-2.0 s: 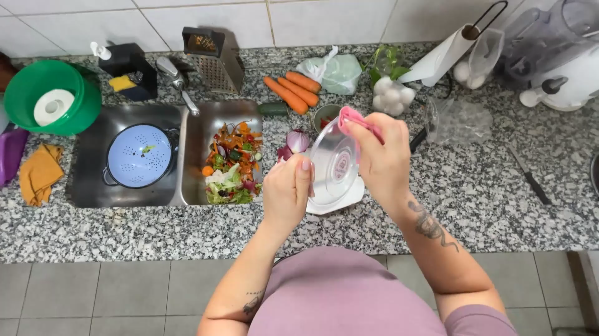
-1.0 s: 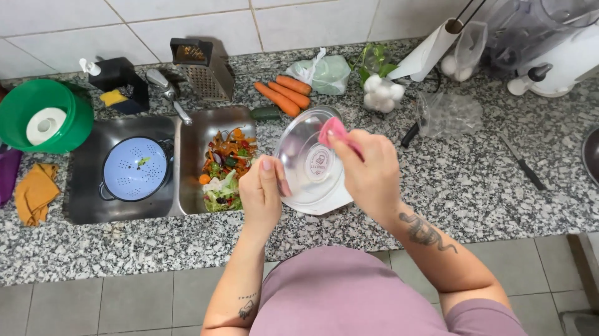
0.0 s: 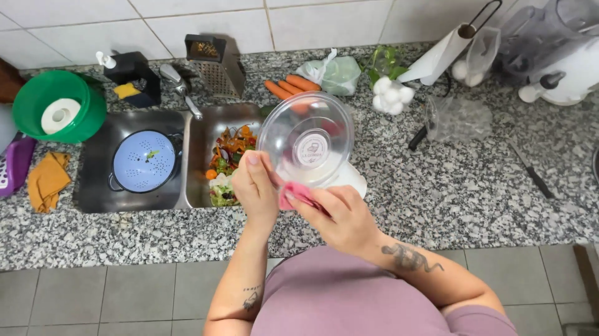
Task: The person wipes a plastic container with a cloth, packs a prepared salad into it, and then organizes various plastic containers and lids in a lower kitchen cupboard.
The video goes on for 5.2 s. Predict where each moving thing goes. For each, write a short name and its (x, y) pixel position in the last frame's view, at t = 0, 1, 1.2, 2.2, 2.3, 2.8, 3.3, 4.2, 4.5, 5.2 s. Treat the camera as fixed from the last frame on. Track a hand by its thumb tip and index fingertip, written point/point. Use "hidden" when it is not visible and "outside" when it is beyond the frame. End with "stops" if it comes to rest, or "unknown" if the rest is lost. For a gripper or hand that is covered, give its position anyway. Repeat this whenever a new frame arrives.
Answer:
clear round plastic lid with sticker: (306, 142) (327, 146) (321, 145) (312, 143) (311, 145) (310, 146) (303, 157) outside outside outside
pink cloth: (297, 196) (369, 169) (352, 169) (318, 184) (314, 187) (339, 182) (414, 150) hidden hidden hidden
left hand: (249, 156)/(272, 174) (257, 145)/(285, 167) (250, 148)/(279, 171) (257, 158)/(281, 179) (255, 160)/(279, 181) (243, 156)/(271, 175) (236, 178)/(270, 194) outside outside outside
right hand: (304, 203)/(292, 197) (371, 167)/(367, 154) (349, 162)/(342, 153) (330, 197)/(316, 190) (329, 197)/(309, 190) (346, 180)/(335, 177) (421, 161)/(417, 158) outside outside outside

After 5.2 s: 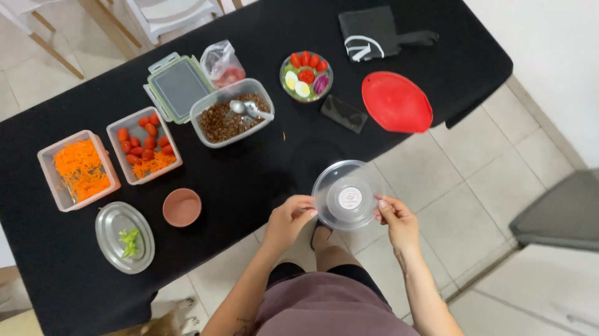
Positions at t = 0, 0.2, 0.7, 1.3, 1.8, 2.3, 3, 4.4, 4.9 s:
clear round plastic lid with sticker: (349, 195) (337, 136) (308, 68) (305, 72) stops
left hand: (316, 212)/(314, 199) (314, 155)/(307, 145) (293, 88)/(281, 78) (296, 95)/(283, 88) (306, 95)/(286, 90) (305, 97)/(297, 98) (315, 96)/(298, 99) (288, 88)/(284, 91) (286, 89)/(279, 81)
right hand: (381, 202)/(378, 197) (367, 135)/(368, 131) (333, 62)/(334, 58) (327, 61)/(328, 62) (328, 63)/(330, 62) (328, 68)/(329, 70) (329, 70)/(329, 68) (297, 46)/(296, 49) (293, 49)/(298, 53)

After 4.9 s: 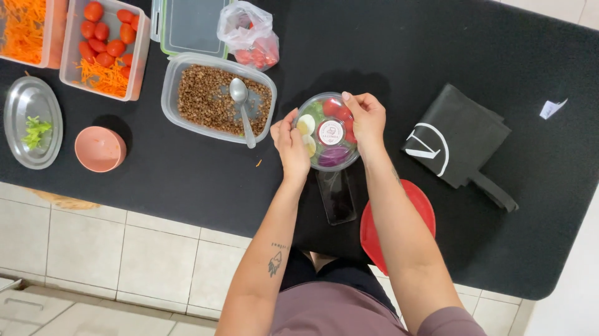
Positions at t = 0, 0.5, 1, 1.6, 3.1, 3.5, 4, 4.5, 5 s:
left hand: (294, 130)/(296, 114) (304, 102)/(304, 109) (305, 104)/(305, 104) (298, 117)/(306, 107) (297, 159)/(302, 119) (304, 164)/(302, 119) (315, 168)/(298, 117) (325, 174)/(298, 117) (328, 175)/(297, 117)
right hand: (344, 94)/(346, 101) (340, 93)/(345, 100) (340, 93)/(347, 100) (344, 97)/(341, 101) (363, 160)/(365, 130) (359, 162)/(367, 129) (349, 167)/(367, 131) (346, 170)/(368, 133) (355, 157)/(367, 138)

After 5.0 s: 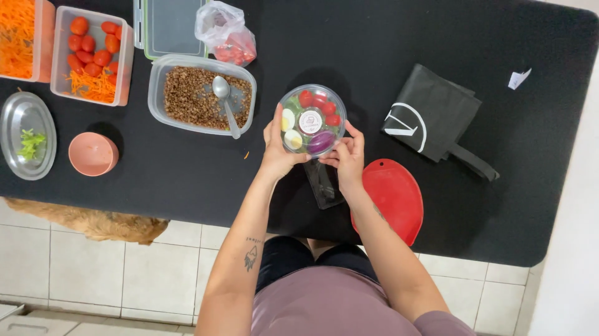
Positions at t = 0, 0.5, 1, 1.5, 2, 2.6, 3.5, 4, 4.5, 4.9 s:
left hand: (311, 159)/(278, 107) (311, 159)/(278, 107) (311, 157)/(277, 105) (311, 157)/(277, 106) (312, 157)/(277, 105) (311, 157)/(277, 105) (310, 159)/(286, 95) (308, 157)/(282, 97) (277, 120)/(278, 104) (273, 119)/(279, 113)
right hand: (336, 141)/(346, 123) (341, 108)/(336, 102) (337, 91)/(327, 79) (323, 83)/(322, 87) (312, 85)/(321, 90) (310, 84)/(319, 89) (301, 85)/(310, 88) (303, 84)/(312, 87) stops

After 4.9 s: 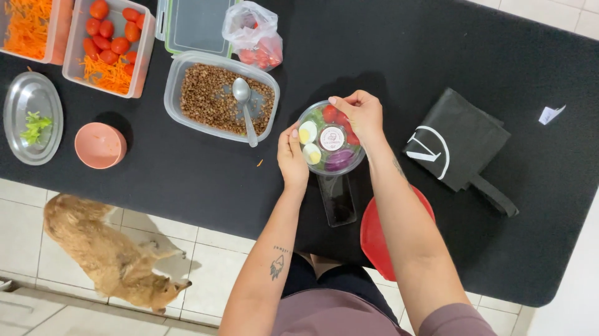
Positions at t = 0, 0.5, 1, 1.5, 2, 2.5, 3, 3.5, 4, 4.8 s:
clear round plastic lid with sticker: (331, 138) (332, 139) (333, 140) (332, 142) (332, 144) (331, 144) (332, 143) (332, 141) (338, 134) (411, 53)
clear plastic cup of salad: (331, 140) (332, 141) (332, 142) (331, 143) (331, 145) (331, 145) (331, 144) (330, 142) (336, 137) (406, 57)
left hand: (292, 131)/(299, 125) (293, 127)/(298, 123) (294, 130)/(300, 124) (307, 161)/(297, 130) (314, 173)/(295, 134) (324, 179)/(294, 133) (324, 185)/(292, 134) (315, 174)/(282, 140) (299, 132)/(302, 120) (221, 214)/(231, 204)
right hand: (330, 99)/(339, 104) (333, 99)/(341, 105) (364, 120)/(365, 111) (366, 148)/(365, 145) (357, 167)/(368, 147) (349, 172)/(368, 148) (340, 176)/(369, 151) (347, 177)/(369, 149) (369, 136)/(363, 127) (405, 150)/(412, 140)

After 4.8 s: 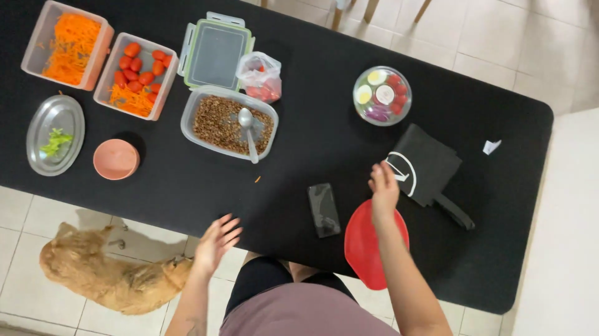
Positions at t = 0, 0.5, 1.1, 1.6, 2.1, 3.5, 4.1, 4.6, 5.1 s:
right hand: (380, 172)/(385, 165) (285, 274)/(279, 268) outside (201, 329)/(198, 323) outside outside outside outside outside

